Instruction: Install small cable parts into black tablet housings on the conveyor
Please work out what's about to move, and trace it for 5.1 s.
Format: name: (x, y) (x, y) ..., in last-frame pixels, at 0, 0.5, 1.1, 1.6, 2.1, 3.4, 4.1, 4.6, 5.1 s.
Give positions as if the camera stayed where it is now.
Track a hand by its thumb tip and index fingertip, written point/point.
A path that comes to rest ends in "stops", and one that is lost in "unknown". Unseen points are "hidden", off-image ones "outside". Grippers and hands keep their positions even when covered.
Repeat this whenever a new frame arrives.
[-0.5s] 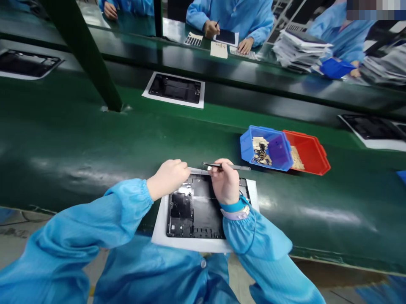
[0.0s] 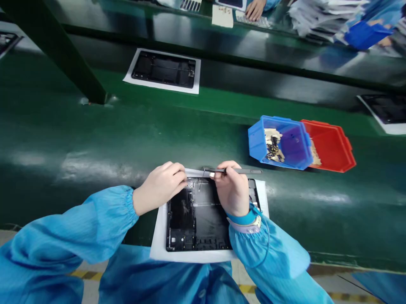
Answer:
black tweezers: (233, 171) (227, 174) (216, 176) (215, 175) (214, 174) (218, 176) (233, 178) (192, 202) (200, 202)
small black flex cable: (206, 174) (199, 177) (187, 181) stops
left hand: (187, 183)/(183, 181) (184, 182)/(185, 184) (172, 183)/(175, 185) (173, 184)/(175, 185) (173, 183)/(176, 185) (176, 185)/(183, 180) (174, 188)/(192, 179) (171, 188)/(178, 183) (176, 199)/(183, 182)
right hand: (226, 165)/(221, 167) (218, 168)/(214, 171) (196, 175)/(197, 181) (195, 174)/(197, 179) (195, 174)/(197, 179) (200, 174)/(200, 180) (213, 173)/(211, 176) (185, 195)/(192, 194) (193, 184)/(191, 186)

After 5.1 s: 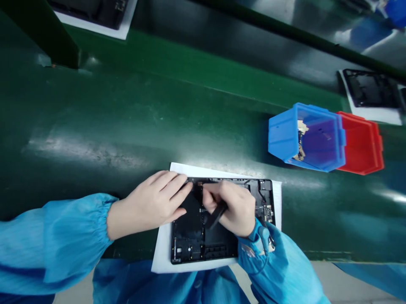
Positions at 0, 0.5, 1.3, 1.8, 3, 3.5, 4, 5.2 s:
black tablet housing on white sheet: (221, 221) (221, 221) (221, 221) (222, 221) (107, 23) stops
black tweezers: (216, 215) (253, 212) (234, 191) hidden (314, 133) (376, 134) outside outside
small black flex cable: hidden hidden hidden hidden hidden (348, 136) outside (399, 145)
left hand: (183, 205)/(191, 184) (182, 204)/(193, 186) (180, 205)/(190, 187) (225, 183)/(222, 178) (296, 59)/(301, 60) (343, 142)/(338, 143) outside/(390, 133) (402, 145)/(387, 141)
right hand: (205, 189)/(203, 192) (235, 199)/(215, 184) (213, 186)/(211, 182) outside (313, 141)/(306, 137) (356, 140)/(345, 144) outside/(400, 130) outside/(401, 148)

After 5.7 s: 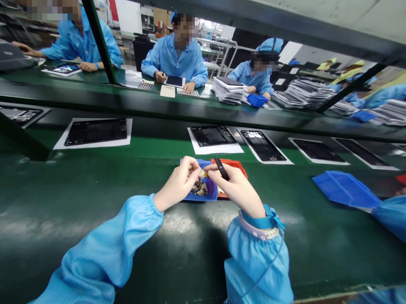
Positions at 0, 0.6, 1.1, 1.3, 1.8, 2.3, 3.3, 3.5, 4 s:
black tweezers: (221, 169) (223, 169) (253, 170) (299, 174) (234, 193) (152, 207) (156, 211) stops
small black flex cable: (204, 172) (205, 173) (227, 172) (256, 161) (198, 220) (132, 209) (128, 216) (129, 217) (132, 217)
left hand: (200, 170)/(198, 169) (202, 173)/(202, 172) (197, 157)/(198, 159) (226, 161)/(225, 165) (210, 210)/(208, 215) (126, 203)/(125, 212) (125, 209)/(120, 217) (126, 210)/(121, 217) (129, 208)/(127, 217)
right hand: (208, 171)/(203, 170) (207, 171)/(204, 176) (232, 167)/(230, 171) (264, 164)/(271, 156) (199, 213)/(207, 172) (163, 192)/(151, 202) (150, 209)/(147, 207) (147, 209)/(145, 208) (147, 209)/(143, 209)

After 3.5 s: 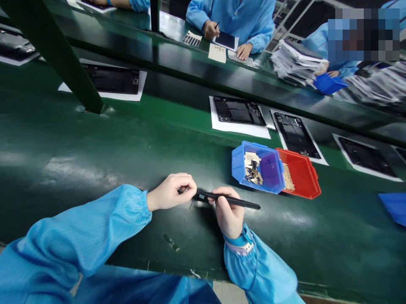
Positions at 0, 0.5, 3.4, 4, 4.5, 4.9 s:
black tablet housing on white sheet: hidden hidden (270, 106) (170, 198) (180, 220) (180, 220)
black tweezers: (228, 199) (229, 198) (335, 251) (322, 282) outside (200, 179)
small black flex cable: (197, 197) (199, 197) hidden hidden hidden (180, 170)
left hand: (194, 189)/(189, 196) (196, 188)/(193, 195) (285, 86)/(275, 89) (157, 233)/(142, 208) outside (161, 183)/(162, 186)
right hand: (218, 194)/(212, 192) (216, 194)/(209, 192) (337, 265)/(308, 256) unknown

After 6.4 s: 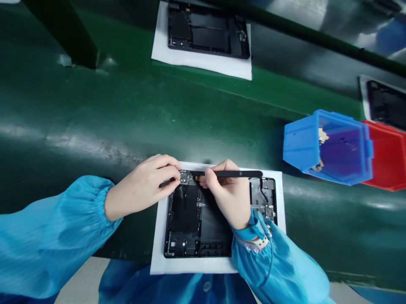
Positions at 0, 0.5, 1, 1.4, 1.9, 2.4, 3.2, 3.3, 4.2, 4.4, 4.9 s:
black tweezers: (230, 174) (231, 176) (233, 176) (231, 175) (230, 176) (239, 176) (261, 194) (219, 197) (192, 222) (193, 221) (247, 248)
left hand: (177, 178)/(178, 181) (175, 177)/(176, 182) (175, 177)/(176, 181) (175, 177)/(177, 181) (177, 180)/(188, 176) (176, 181)/(190, 173) (187, 193)/(201, 177) (184, 194)/(196, 173) (179, 197)/(190, 177) (179, 195)/(191, 178) (190, 182)/(201, 171)
right hand: (205, 169)/(209, 177) (207, 168)/(210, 178) (207, 168)/(210, 178) (206, 168)/(209, 177) (204, 170)/(207, 177) (213, 169)/(215, 178) (238, 178)/(228, 180) (207, 189)/(207, 192) (194, 191)/(196, 201) (190, 201)/(194, 199) (199, 294)/(198, 283)

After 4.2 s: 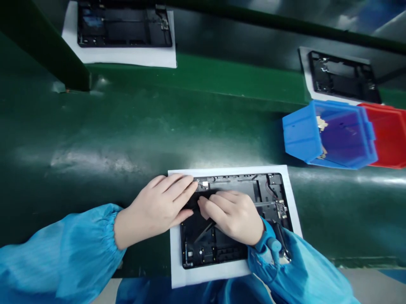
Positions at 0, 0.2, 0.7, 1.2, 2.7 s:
black tablet housing on white sheet: (233, 220) (233, 220) (233, 220) (231, 203) (250, 41)
black tweezers: (206, 231) (206, 229) (264, 250) (340, 278) (326, 132)
left hand: (189, 206)/(196, 184) (188, 205)/(197, 186) (197, 191)/(206, 177) (225, 155)/(216, 159) (252, 149)/(255, 134)
right hand: (202, 198)/(206, 208) (200, 210)/(203, 206) outside/(222, 296) (327, 239)/(311, 233) (323, 137)/(325, 133)

